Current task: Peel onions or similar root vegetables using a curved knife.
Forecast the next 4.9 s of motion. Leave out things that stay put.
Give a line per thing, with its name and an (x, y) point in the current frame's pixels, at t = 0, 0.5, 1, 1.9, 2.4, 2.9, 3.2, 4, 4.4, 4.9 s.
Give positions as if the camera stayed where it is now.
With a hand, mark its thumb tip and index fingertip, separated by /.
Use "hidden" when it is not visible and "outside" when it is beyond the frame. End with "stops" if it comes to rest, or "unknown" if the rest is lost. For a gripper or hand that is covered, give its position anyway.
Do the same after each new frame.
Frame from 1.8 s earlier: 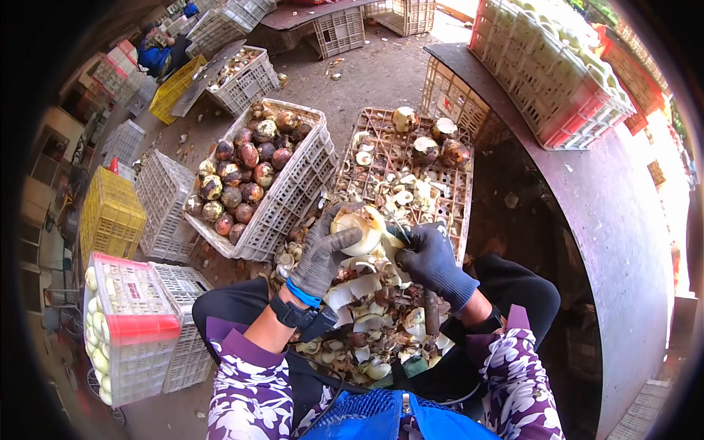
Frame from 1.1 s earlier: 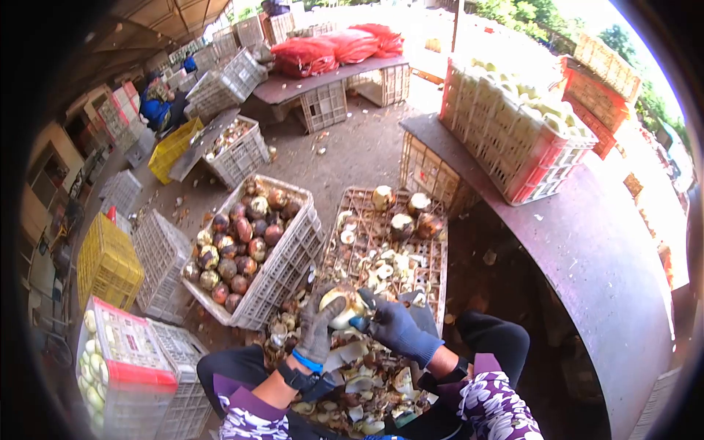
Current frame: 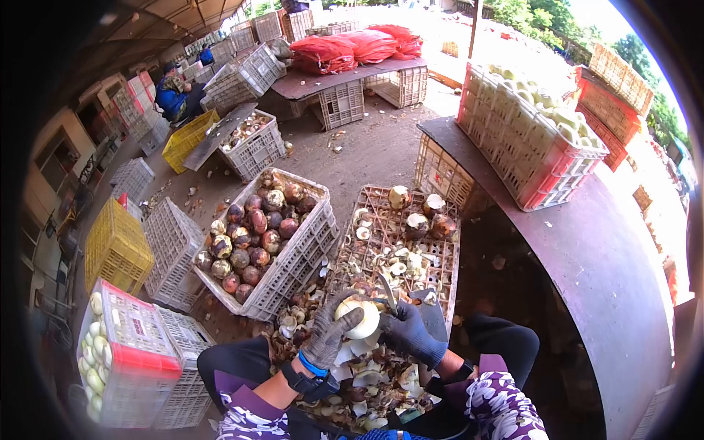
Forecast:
curved knife: (389, 294) (395, 285) (395, 283) (372, 306) (378, 309) (386, 308) (392, 310) (373, 313) (365, 318) (384, 312)
pale yellowish onion: (357, 317) (355, 306) (353, 306) (340, 295) (349, 302) (352, 308) (348, 302) (350, 310) (353, 309) (359, 315)
left hand: (359, 313)/(357, 296) (338, 297)/(354, 291) (338, 299)/(362, 291) (345, 308)/(340, 275) (362, 322)/(350, 279) (363, 332)/(352, 284) (357, 324)/(344, 280) (359, 326)/(352, 290) (362, 328)/(353, 287) (358, 328)/(363, 294)
right hand: (377, 315)/(370, 309) (379, 309)/(375, 303) (379, 309)/(373, 297) (379, 326)/(385, 297) (383, 324)/(387, 303) (386, 329)/(381, 332) (387, 328)/(384, 328) (387, 327)/(385, 310) (380, 334)/(377, 315) (391, 327)/(387, 304)

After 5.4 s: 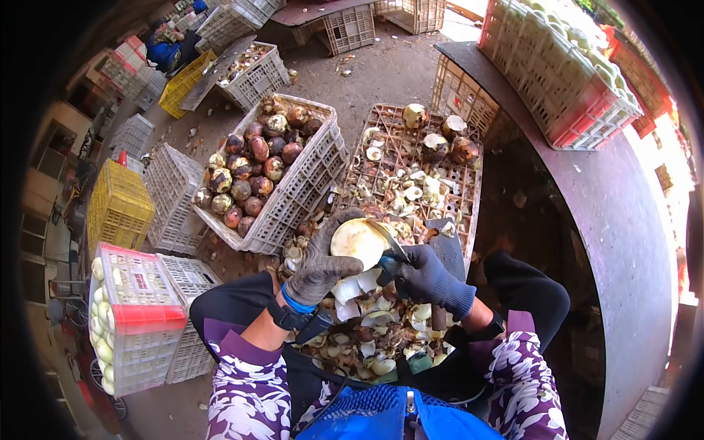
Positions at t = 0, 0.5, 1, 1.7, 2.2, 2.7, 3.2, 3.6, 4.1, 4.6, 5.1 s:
curved knife: (394, 244) (404, 235) (403, 230) (405, 231) (439, 202) (409, 213) (406, 219) (399, 230) (421, 211) (423, 214) (419, 206)
pale yellowish onion: (360, 244) (368, 248) (368, 258) (368, 231) (339, 210) (358, 219) (371, 229) (372, 234) (366, 230) (359, 227) (374, 223)
left hand: (359, 266)/(360, 215) (378, 277)/(371, 223) (378, 290)/(376, 227) (380, 249)/(364, 208) (319, 210)/(336, 193) (367, 241)/(347, 186) (382, 247)/(367, 195) (389, 254)/(376, 214) (356, 224)/(369, 209) (357, 238)/(363, 213) (381, 236)/(361, 201)
right hand: (386, 265)/(378, 267) (389, 259)/(392, 230) (393, 257)/(389, 258) (393, 244)/(389, 232) (414, 222)/(412, 236) (405, 227)/(386, 245) (393, 240)/(387, 242) (390, 250)/(390, 243) (402, 240)/(394, 230) (403, 233)/(399, 224) (403, 223)/(391, 227)

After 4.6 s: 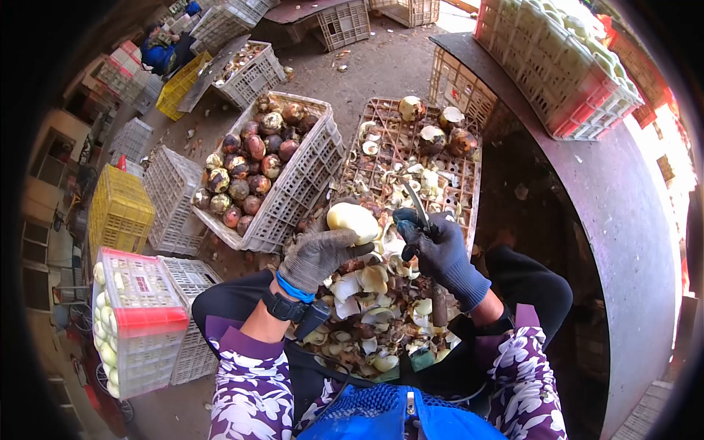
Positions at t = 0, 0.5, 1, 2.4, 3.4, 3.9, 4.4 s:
curved knife: (419, 208) (415, 200) (402, 217) (411, 215) (407, 197) (427, 195) (396, 230)
pale yellowish onion: (353, 223) (369, 218) (358, 216) (351, 225) (363, 236) (383, 296) (144, 360)
left hand: (351, 234)/(358, 208) (376, 232)/(355, 196) (368, 232)/(356, 195) (361, 246)/(353, 201) (385, 258)/(359, 203) (380, 317)/(378, 250) (146, 387)/(141, 345)
right hand: (399, 228)/(395, 218) (398, 218)/(387, 222) (388, 229)/(388, 212) (392, 249)/(389, 231) (392, 228)/(384, 217) (404, 232)/(398, 215) (399, 257)/(396, 252)

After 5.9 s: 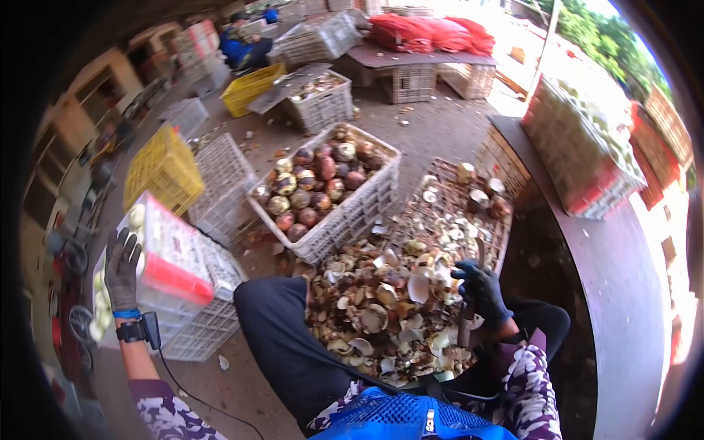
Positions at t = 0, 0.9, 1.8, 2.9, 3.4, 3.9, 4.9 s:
curved knife: (481, 256) (528, 256) (500, 242) (474, 236) (482, 239) (474, 239) (448, 257)
reddish-brown patchy onion: (465, 173) (465, 176) (477, 234) (438, 247) (457, 236) (436, 231) (433, 234)
left hand: (116, 248)/(117, 230) (473, 187)/(466, 166) (480, 241)/(470, 208) (444, 277)/(445, 222) (452, 259)/(439, 220) (440, 238)/(434, 215) (430, 237)/(435, 222)
right hand: (468, 264)/(458, 265) (518, 261)/(504, 259) (491, 250)/(476, 255) (469, 245)/(452, 249) (466, 266)/(455, 262) (458, 249)/(451, 245) (455, 279)/(461, 259)

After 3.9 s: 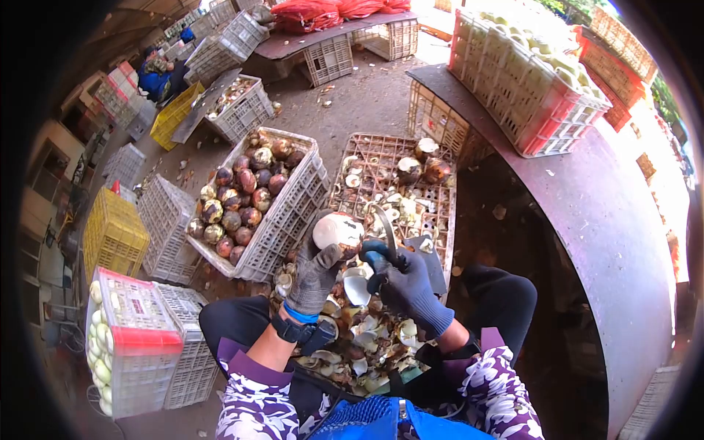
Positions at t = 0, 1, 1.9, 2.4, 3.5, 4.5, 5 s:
curved knife: (387, 232) (365, 258) (382, 269) (393, 245) (395, 240) (425, 227) (380, 250)
reddish-brown patchy onion: (338, 235) (336, 240) (340, 259) (336, 258) (352, 281) (344, 255) (351, 268)
left hand: (335, 249)/(333, 216) (323, 251)/(336, 224) (337, 267)/(344, 237) (333, 259)/(340, 239) (351, 294)/(361, 258) (336, 254)/(343, 234) (352, 276)/(350, 244)
right hand: (367, 252)/(362, 247) (380, 282)/(382, 258) (380, 294)/(371, 299) (376, 267)/(378, 249) (377, 267)/(369, 258) (401, 249)/(390, 255) (369, 276)/(365, 257)

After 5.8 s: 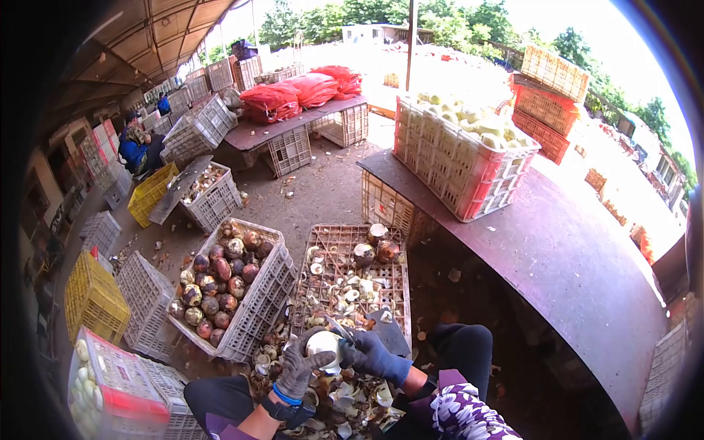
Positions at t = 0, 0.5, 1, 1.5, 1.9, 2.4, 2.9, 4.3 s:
curved knife: (340, 331) (351, 323) (360, 313) (358, 314) (344, 327) (342, 335) (339, 338) (349, 329)
reddish-brown patchy onion: (323, 350) (323, 355) (319, 336) (312, 340) (300, 330) (317, 342) (320, 345) (318, 338)
left hand: (332, 355)/(325, 333) (331, 362)/(324, 336) (307, 334)/(316, 322) (303, 333)/(315, 325) (292, 327)/(299, 315) (327, 347)/(322, 326) (335, 354)/(322, 330) (328, 345)/(320, 321)
right hand: (340, 348)/(336, 349) (342, 343)/(334, 334) (347, 336)/(342, 329) (344, 338)/(336, 329) (341, 346)/(340, 326) (336, 351)/(330, 328) (340, 355)/(332, 332) (340, 348)/(337, 342)

